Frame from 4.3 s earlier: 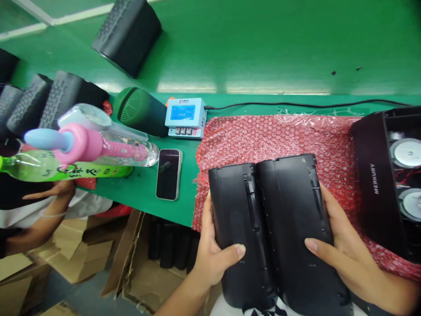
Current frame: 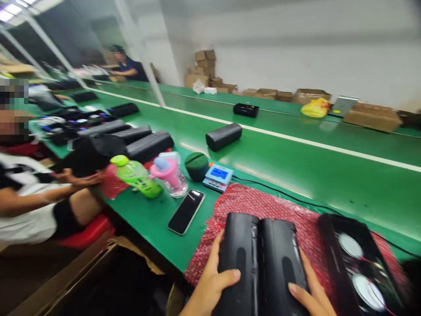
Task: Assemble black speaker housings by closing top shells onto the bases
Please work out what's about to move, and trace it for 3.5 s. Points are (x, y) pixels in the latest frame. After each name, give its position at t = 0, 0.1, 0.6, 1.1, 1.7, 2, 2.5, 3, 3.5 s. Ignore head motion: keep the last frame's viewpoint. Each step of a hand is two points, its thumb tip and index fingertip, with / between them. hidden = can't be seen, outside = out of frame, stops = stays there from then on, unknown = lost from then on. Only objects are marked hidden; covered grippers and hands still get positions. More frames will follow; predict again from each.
black speaker housing: (238, 268) (237, 271) (242, 280) (244, 284) (244, 283) (244, 283) (242, 286) (243, 272) (244, 283)
black speaker housing: hidden (285, 282) (291, 296) (289, 298) (291, 296) (292, 296) (288, 291) (284, 275) (293, 295)
left hand: (236, 271)/(223, 232) (233, 257)/(223, 230) (244, 247)/(229, 218) (247, 248)/(231, 220) (246, 248)/(229, 218) (248, 269)/(227, 220) (247, 274)/(224, 226) (246, 286)/(224, 231) (244, 266)/(226, 231)

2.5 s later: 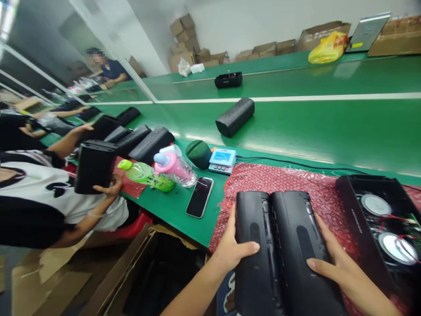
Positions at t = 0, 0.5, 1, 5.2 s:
black speaker housing: (257, 255) (256, 243) (258, 252) (254, 246)
black speaker housing: (303, 253) (298, 239) (307, 257) hidden
left hand: (258, 245)/(234, 206) (258, 255)/(234, 210) (255, 239)/(236, 209) (256, 243)/(235, 210)

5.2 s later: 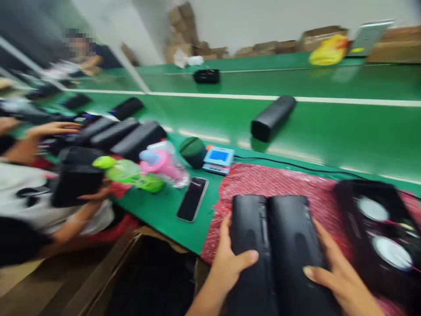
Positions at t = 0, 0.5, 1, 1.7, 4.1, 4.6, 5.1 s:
black speaker housing: (253, 256) (254, 259) (254, 258) (256, 265) (253, 228) (256, 264) (255, 268)
black speaker housing: hidden (307, 269) (313, 272) (313, 275) (306, 260) stops
left hand: (256, 254)/(232, 215) (256, 244)/(233, 212) (255, 243)/(233, 212) (255, 246)/(233, 213) (260, 272)/(233, 209) (260, 279)/(234, 219) (258, 271)/(235, 217)

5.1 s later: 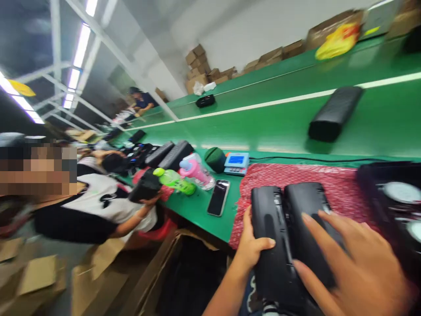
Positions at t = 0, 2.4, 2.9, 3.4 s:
black speaker housing: (273, 244) (267, 211) (275, 240) (276, 238)
black speaker housing: (312, 230) (298, 122) (325, 121) (325, 121)
left hand: (274, 244)/(253, 206) (263, 222)/(248, 198) (275, 236)/(254, 203) (276, 236)/(256, 203)
right hand: (300, 248)/(297, 215) (298, 112)/(304, 111) (315, 205)/(305, 195) (290, 245)/(291, 209)

